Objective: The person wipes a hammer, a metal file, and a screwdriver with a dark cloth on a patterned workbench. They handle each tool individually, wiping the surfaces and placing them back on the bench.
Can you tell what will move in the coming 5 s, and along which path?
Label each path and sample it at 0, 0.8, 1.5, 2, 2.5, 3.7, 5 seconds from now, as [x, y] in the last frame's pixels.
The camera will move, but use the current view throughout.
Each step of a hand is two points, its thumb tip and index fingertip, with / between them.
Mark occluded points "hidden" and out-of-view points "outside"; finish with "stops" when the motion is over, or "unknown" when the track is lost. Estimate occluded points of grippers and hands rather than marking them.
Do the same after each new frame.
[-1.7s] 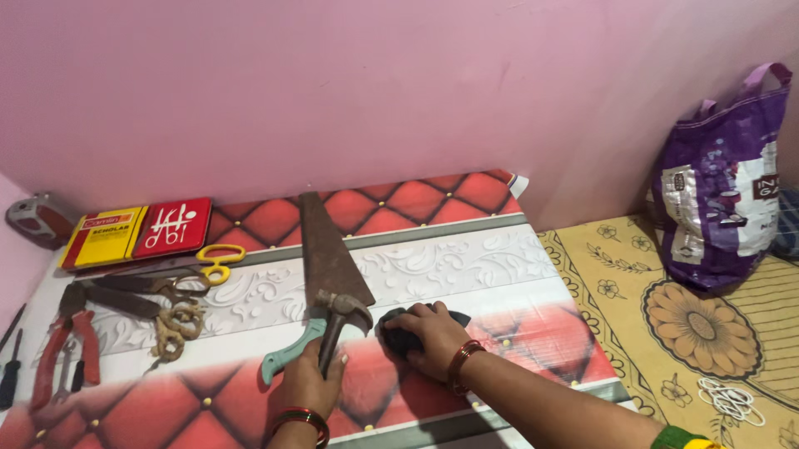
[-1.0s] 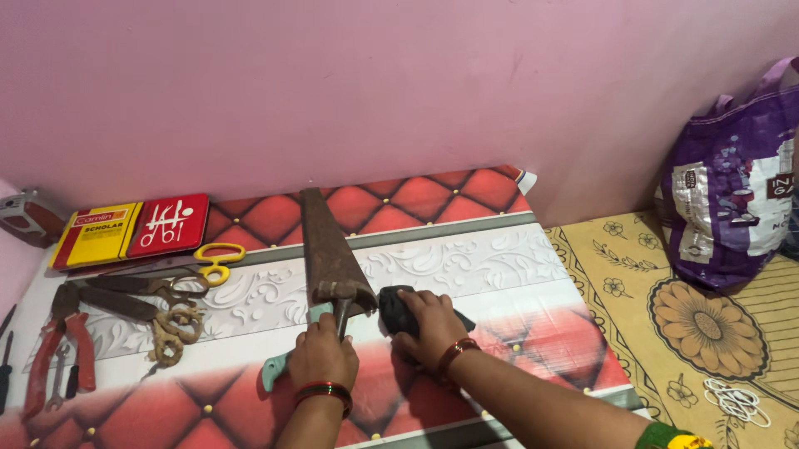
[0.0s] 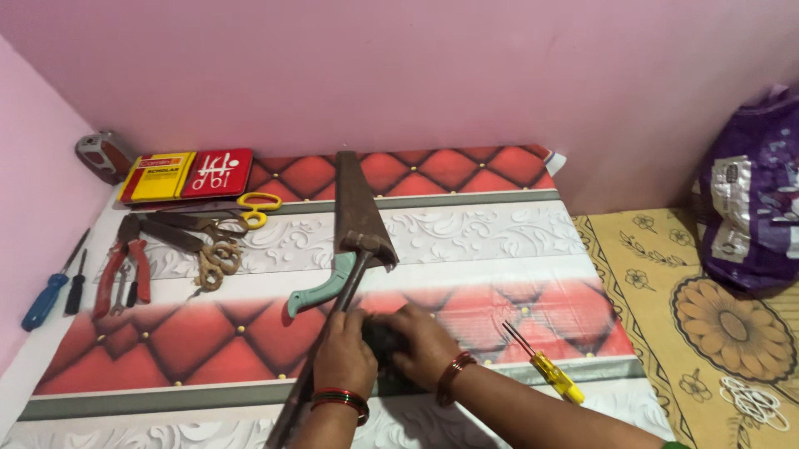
dark cloth: [382, 338] [358, 367] [240, 439] outside outside outside [220, 384]
left hand: [361, 341]/[363, 314] [341, 393]/[339, 367] outside/[214, 443] outside outside outside [158, 318]/[188, 296]
right hand: [393, 358]/[375, 316] [366, 414]/[356, 342] outside/[243, 408] outside outside outside [233, 339]/[199, 344]

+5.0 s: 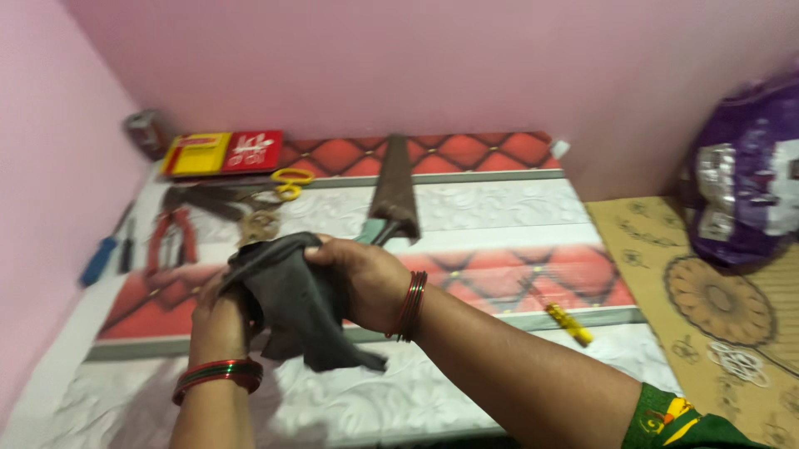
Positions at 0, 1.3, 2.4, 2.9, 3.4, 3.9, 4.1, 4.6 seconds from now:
claw hammer with dark handle: [385, 237] [385, 237] [368, 265] [407, 273] [412, 280] stops
dark cloth: [295, 299] [447, 238] [448, 243] [479, 239] [456, 241] [451, 240] [454, 245] [455, 231]
left hand: [242, 244]/[260, 234] [418, 219]/[436, 218] [386, 262]/[377, 246] [419, 266]/[421, 251] [435, 274]/[432, 263] [434, 272]/[429, 264] [436, 272]/[431, 264] [430, 284]/[427, 271]
right hand: [316, 252]/[288, 254] [471, 247]/[466, 199] [454, 289]/[441, 238] [483, 255]/[476, 232] [472, 245]/[452, 222] [458, 252]/[445, 228] [456, 251]/[444, 227] [456, 254]/[449, 221]

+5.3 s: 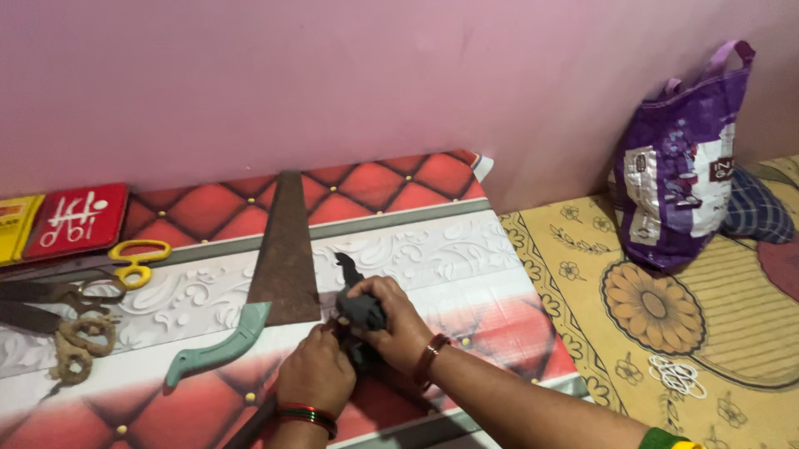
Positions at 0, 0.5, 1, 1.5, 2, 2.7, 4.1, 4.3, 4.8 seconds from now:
claw hammer with dark handle: [300, 379] [301, 376] [285, 383] [287, 384] [292, 383] [290, 380] [286, 369] [284, 362] [315, 361]
dark cloth: [358, 312] [362, 308] [367, 314] [373, 316] [364, 317] [355, 311] [373, 312] [351, 304] [408, 290]
left hand: [340, 350]/[334, 338] [345, 348]/[336, 338] [341, 342]/[334, 335] [350, 339]/[336, 340] [347, 348]/[339, 336] [341, 346]/[335, 322] [340, 326]/[328, 308] [333, 326]/[325, 304] [356, 321]/[343, 301]
right hand: [355, 329]/[353, 297] [364, 315]/[360, 287] [358, 328]/[356, 300] [369, 331]/[370, 304] [377, 330]/[356, 300] [364, 309]/[343, 290] [372, 313]/[369, 286] [367, 304]/[357, 267] [406, 296]/[406, 272]

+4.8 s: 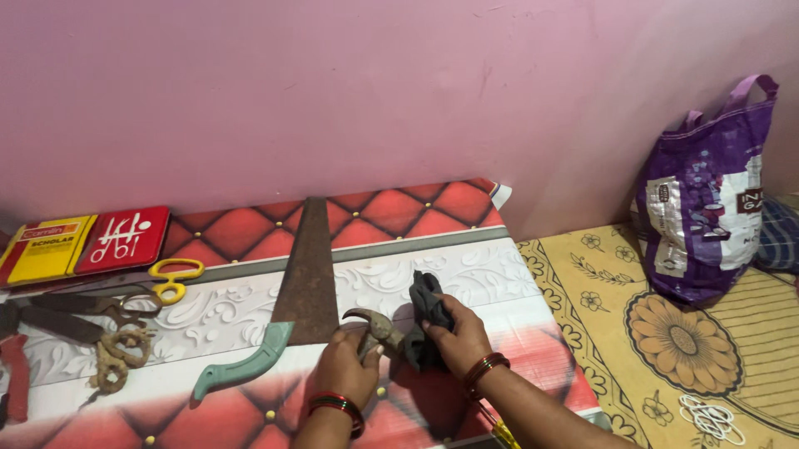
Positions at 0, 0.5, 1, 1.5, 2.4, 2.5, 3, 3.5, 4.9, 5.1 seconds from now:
claw hammer with dark handle: [335, 389] [334, 398] [337, 392] [328, 396] [315, 409] [321, 402] [316, 399] [315, 400] [293, 429] [293, 429]
dark cloth: [427, 319] [383, 328] [430, 323] [395, 341] [370, 328] [362, 337] [335, 366] [333, 372] outside outside
left hand: [375, 348]/[363, 327] [372, 363]/[367, 346] [375, 366]/[352, 334] [344, 394]/[335, 381] [342, 406]/[335, 371] [339, 411]/[332, 373] [333, 416]/[324, 384] [330, 419]/[319, 390] outside outside
right hand: [425, 325]/[425, 301] [404, 345]/[376, 316] [442, 326]/[433, 302] [416, 374]/[393, 347] [375, 355]/[358, 330] [363, 376]/[348, 351] [344, 414]/[328, 381] [339, 415]/[321, 383] outside outside

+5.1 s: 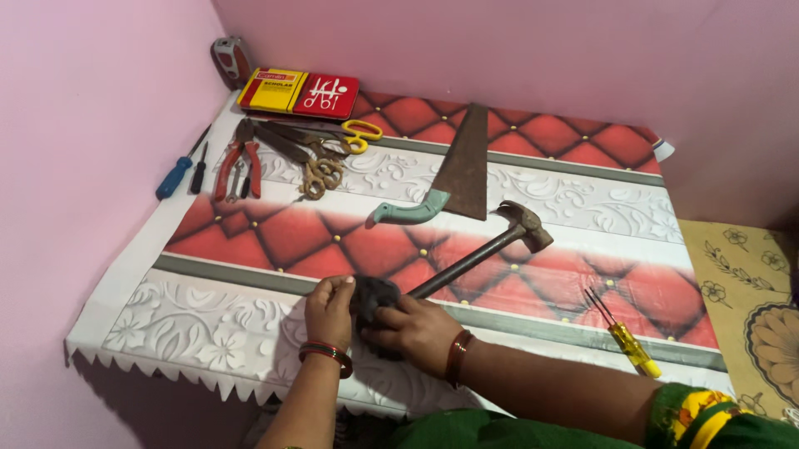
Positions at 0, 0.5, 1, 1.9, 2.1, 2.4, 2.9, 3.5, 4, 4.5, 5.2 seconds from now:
claw hammer with dark handle: [459, 268] [459, 268] [459, 268] [459, 268] [459, 268] [459, 268] [459, 268] [460, 265] [469, 256] [476, 236] [452, 236]
dark cloth: [375, 309] [374, 314] [370, 312] [397, 291] [377, 302] [421, 278] [394, 292] [404, 285] [405, 285] [409, 279] [444, 240]
left hand: [349, 278]/[352, 282] [358, 283]/[358, 282] [355, 284]/[356, 284] [349, 301]/[352, 284] [353, 298]/[353, 284] [362, 291]/[355, 291] [353, 295]/[351, 292] [379, 324]/[370, 310] [387, 304]/[374, 302] [388, 277]/[387, 290] [357, 281]/[369, 315]
right hand: [397, 341]/[366, 331] [394, 338]/[368, 325] [387, 334]/[365, 314] [418, 322]/[387, 297] [399, 339]/[366, 319] [436, 312]/[410, 281] [411, 322]/[384, 297] [407, 311]/[393, 285] [412, 291]/[397, 279] [430, 281]/[421, 278] [420, 291]/[399, 279]

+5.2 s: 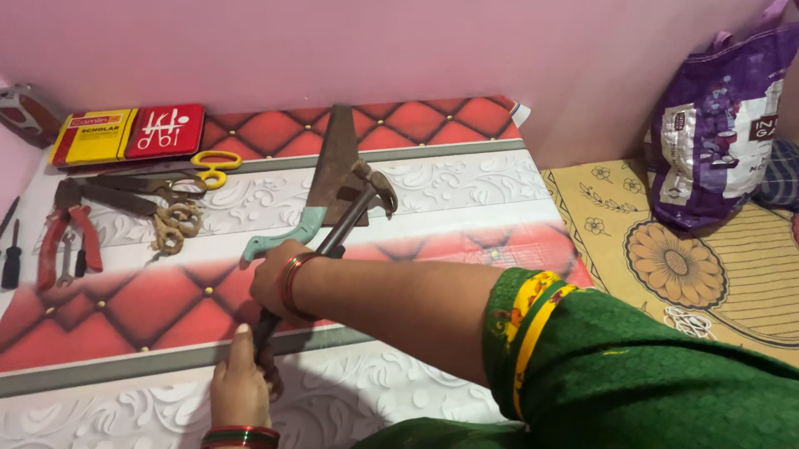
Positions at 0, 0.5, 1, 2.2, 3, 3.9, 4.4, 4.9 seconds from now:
claw hammer with dark handle: [322, 253] [327, 262] [320, 261] [314, 268] [324, 258] [345, 239] [355, 231] [344, 247]
dark cloth: [327, 253] [315, 275] [303, 296] [262, 312] [289, 293] [348, 233] [373, 215] [369, 215]
left hand: [239, 326]/[263, 359] [252, 330]/[270, 361] [256, 327]/[277, 349] [262, 354]/[253, 344] [273, 346]/[259, 350] [304, 296]/[287, 276] [326, 282]/[326, 259] [309, 297]/[316, 273]
right hand: [312, 316]/[288, 309] [318, 320]/[292, 316] [307, 301]/[274, 290] [281, 337]/[256, 330] [301, 319]/[273, 302] [348, 272]/[337, 231] [364, 255]/[359, 209] [357, 239]/[349, 210]

